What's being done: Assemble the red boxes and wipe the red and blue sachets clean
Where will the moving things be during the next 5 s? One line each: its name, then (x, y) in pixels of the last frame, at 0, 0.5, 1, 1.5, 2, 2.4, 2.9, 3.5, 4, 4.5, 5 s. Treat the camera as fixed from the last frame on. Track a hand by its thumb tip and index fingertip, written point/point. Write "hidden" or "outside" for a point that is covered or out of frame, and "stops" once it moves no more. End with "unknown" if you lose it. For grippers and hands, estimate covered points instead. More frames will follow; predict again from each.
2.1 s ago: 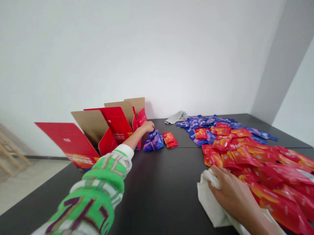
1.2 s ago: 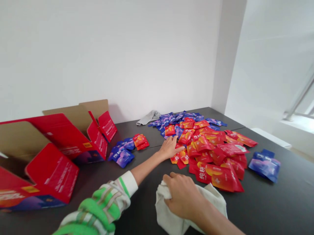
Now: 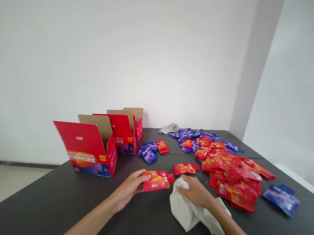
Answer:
white cloth: (185, 208) (176, 205) (182, 222) (183, 215) (198, 229) (196, 230) (183, 211) (193, 191) (190, 194) (189, 197) (191, 204)
red sachet: (157, 181) (163, 210) (162, 214) (164, 214) (159, 222) (157, 222) (163, 211) (149, 177) (156, 147) (158, 145) (158, 145)
left hand: (153, 174)/(153, 175) (159, 199)/(160, 205) (160, 202)/(159, 208) (158, 205)/(157, 209) (157, 210)/(157, 212) (154, 209)/(157, 209) (154, 209)/(156, 209) (144, 168)/(142, 177) (155, 154)/(154, 153) (151, 155)/(154, 151) (185, 176)/(186, 158)
right hand: (185, 184)/(184, 182) (170, 195)/(169, 188) (178, 200)/(176, 192) (173, 204)/(172, 195) (175, 209)/(171, 196) (175, 210)/(167, 191) (176, 205)/(171, 186) (196, 177)/(197, 173) (193, 179)/(193, 177) (190, 182)/(190, 175) (191, 187)/(190, 181)

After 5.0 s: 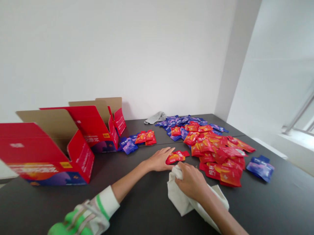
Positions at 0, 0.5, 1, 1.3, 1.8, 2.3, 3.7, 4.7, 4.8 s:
white cloth: (182, 196) (184, 185) (176, 192) (174, 202) (168, 210) (171, 199) (168, 204) (173, 211) (166, 232)
red sachet: (176, 157) (167, 169) (159, 191) (157, 209) (155, 210) (154, 198) (151, 196) (157, 190) (163, 182)
left hand: (174, 167)/(174, 148) (172, 181)/(166, 166) (167, 200)/(161, 186) (166, 199)/(161, 186) (160, 210)/(158, 192) (160, 209)/(158, 193) stops
right hand: (181, 177)/(179, 171) (183, 168)/(184, 164) (165, 183)/(166, 176) (162, 186)/(164, 180) (161, 189)/(161, 181) (162, 190)/(162, 180) (162, 191)/(163, 181) (165, 195)/(165, 184) (163, 199)/(161, 188)

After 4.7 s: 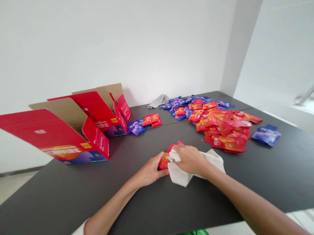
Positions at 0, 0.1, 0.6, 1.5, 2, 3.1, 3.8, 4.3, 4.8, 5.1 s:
white cloth: (182, 172) (177, 186) (181, 164) (178, 167) (186, 156) (183, 158) (184, 158) (182, 153) (179, 166) (179, 172)
red sachet: (166, 159) (171, 153) (166, 160) (163, 161) (147, 133) (140, 123) stops
red sachet: (180, 112) (180, 112) (180, 112) (180, 112) (180, 112) (180, 112) (172, 112) (166, 158) (168, 168) (182, 146)
left hand: (169, 171)/(168, 163) (169, 171)/(169, 162) (170, 171)/(170, 162) (170, 170)/(168, 162) (145, 136)/(145, 135) (178, 115)/(173, 108) (176, 114)/(172, 112) (171, 159)/(169, 147) (173, 161)/(171, 153) (173, 161)/(171, 155)
right hand: (174, 161)/(173, 154) (172, 164)/(170, 157) (173, 156)/(174, 150) (176, 154)/(175, 150) (184, 144)/(183, 142) (185, 149)/(181, 143) (185, 147)/(182, 142) (179, 142)/(180, 140) (174, 152)/(173, 147) (173, 156)/(171, 151)

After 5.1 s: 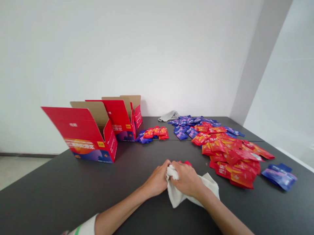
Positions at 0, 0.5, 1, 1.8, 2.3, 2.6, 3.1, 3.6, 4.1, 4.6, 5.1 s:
white cloth: (180, 193) (189, 180) (193, 176) (186, 179) (176, 197) (176, 182) (174, 183) (194, 170) (193, 172) (192, 175) (188, 176)
red sachet: (186, 165) (173, 175) (174, 175) (171, 176) (184, 166) (166, 177) (185, 163) (153, 141) (144, 129) (144, 129) (150, 129)
left hand: (175, 179)/(174, 172) (177, 182)/(175, 171) (174, 185)/(175, 170) (175, 185)/(173, 173) (173, 182)/(173, 174) (173, 187)/(173, 173) (173, 186)/(172, 173) (152, 141)/(151, 141) (150, 140)/(145, 133) (152, 144)/(150, 136) (153, 130)/(149, 126)
right hand: (176, 173)/(175, 168) (182, 170)/(182, 165) (186, 162)/(190, 160) (180, 170)/(180, 164) (176, 175)/(174, 168) (178, 174)/(174, 164) (177, 174)/(173, 167) (196, 156)/(197, 157) (194, 161)/(194, 158) (192, 164)/(192, 159) (191, 166)/(190, 159)

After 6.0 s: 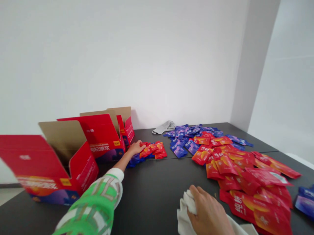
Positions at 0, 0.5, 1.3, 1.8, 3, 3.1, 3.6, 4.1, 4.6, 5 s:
white cloth: (187, 217) (186, 217) (187, 222) (194, 233) (207, 214) (203, 219) outside outside (215, 209) (207, 216)
blue sachet: (180, 152) (180, 152) (180, 152) hidden (167, 198) (166, 211) (166, 222) (182, 202) (156, 177) (132, 150)
left hand: (145, 145)/(142, 144) (140, 144)/(141, 146) (176, 154)/(171, 143) unknown
right hand: (196, 213)/(189, 194) (196, 210)/(189, 193) (195, 213)/(188, 195) (194, 213)/(189, 198) (200, 184)/(202, 182) (197, 187)/(198, 184) (173, 220)/(174, 210) (172, 225)/(171, 213) (209, 186)/(210, 183) (201, 194)/(203, 192)

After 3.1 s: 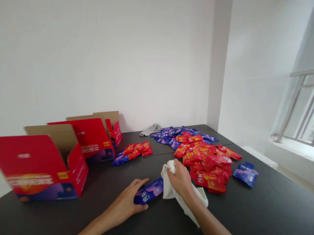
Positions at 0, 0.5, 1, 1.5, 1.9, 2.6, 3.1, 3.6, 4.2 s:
white cloth: (174, 188) (167, 202) (158, 217) (185, 184) (179, 189) (166, 196) (165, 201) (162, 199) (168, 202)
blue sachet: (150, 191) (149, 198) (162, 184) (142, 170) (121, 150) stops
blue sachet: hidden hidden hidden (167, 141) (167, 141) (167, 141) (161, 142) (162, 144) (160, 152)
left hand: (143, 205)/(150, 181) (147, 214)/(148, 195) (150, 209)/(151, 194) (133, 179)/(131, 172) (126, 172)/(120, 160) (170, 146)/(166, 137) (160, 146)/(161, 145) (167, 145)/(164, 141) (153, 159)/(159, 151)
right hand: (171, 169)/(173, 167) (154, 192)/(155, 186) (153, 196)/(152, 189) (181, 169)/(183, 168) (176, 175)/(177, 174) (168, 196)/(164, 183) (170, 193)/(165, 184) (167, 196)/(163, 184) (169, 185)/(168, 180)

